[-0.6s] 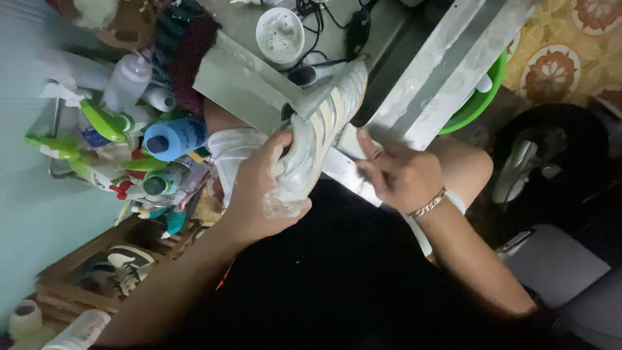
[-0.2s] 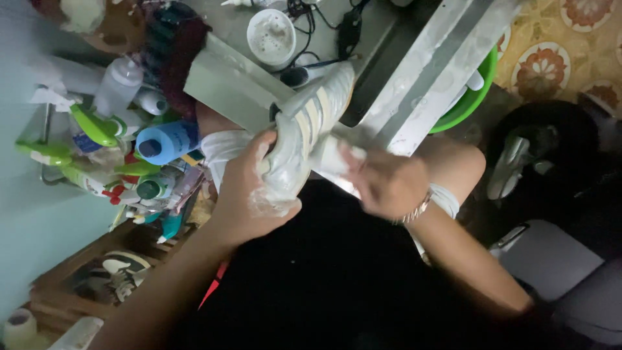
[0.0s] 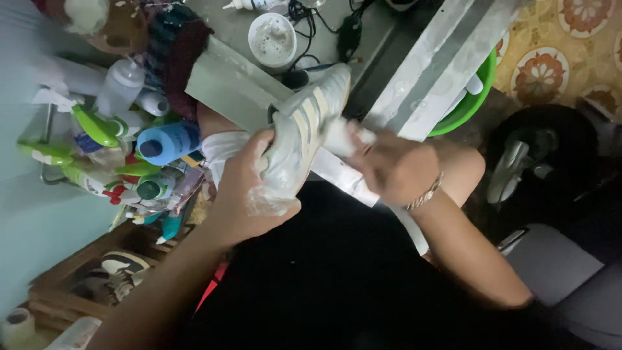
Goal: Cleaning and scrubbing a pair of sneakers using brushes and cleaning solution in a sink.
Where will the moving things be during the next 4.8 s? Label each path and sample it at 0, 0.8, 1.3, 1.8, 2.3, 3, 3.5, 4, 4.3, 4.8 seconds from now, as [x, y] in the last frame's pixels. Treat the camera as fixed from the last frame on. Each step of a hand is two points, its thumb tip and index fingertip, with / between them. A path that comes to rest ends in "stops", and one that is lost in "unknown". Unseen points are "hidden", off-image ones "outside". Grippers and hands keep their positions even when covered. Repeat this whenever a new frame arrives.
light blue sneaker with cream stripes: [305, 128] [295, 132] [318, 89] [315, 70] stops
white sponge: [342, 137] [357, 91] [348, 126] [368, 110] [360, 104] [359, 94] [355, 89] [369, 142] [360, 96] [369, 140]
left hand: [296, 201]/[276, 132] [281, 204]/[266, 132] [325, 166]/[303, 111] [341, 163]/[328, 113] [342, 164]/[331, 113] [343, 161]/[330, 113] [344, 162]/[330, 115] [347, 167]/[324, 111] [346, 162]/[329, 112] [344, 161]/[332, 114]
right hand: [351, 155]/[347, 127] [358, 127]/[362, 114] [351, 155]/[350, 126] [365, 156]/[377, 115] [367, 154]/[371, 110] [368, 144]/[369, 111] [363, 143]/[363, 121] [375, 177]/[374, 136] [366, 146]/[370, 103] [374, 178]/[377, 131]

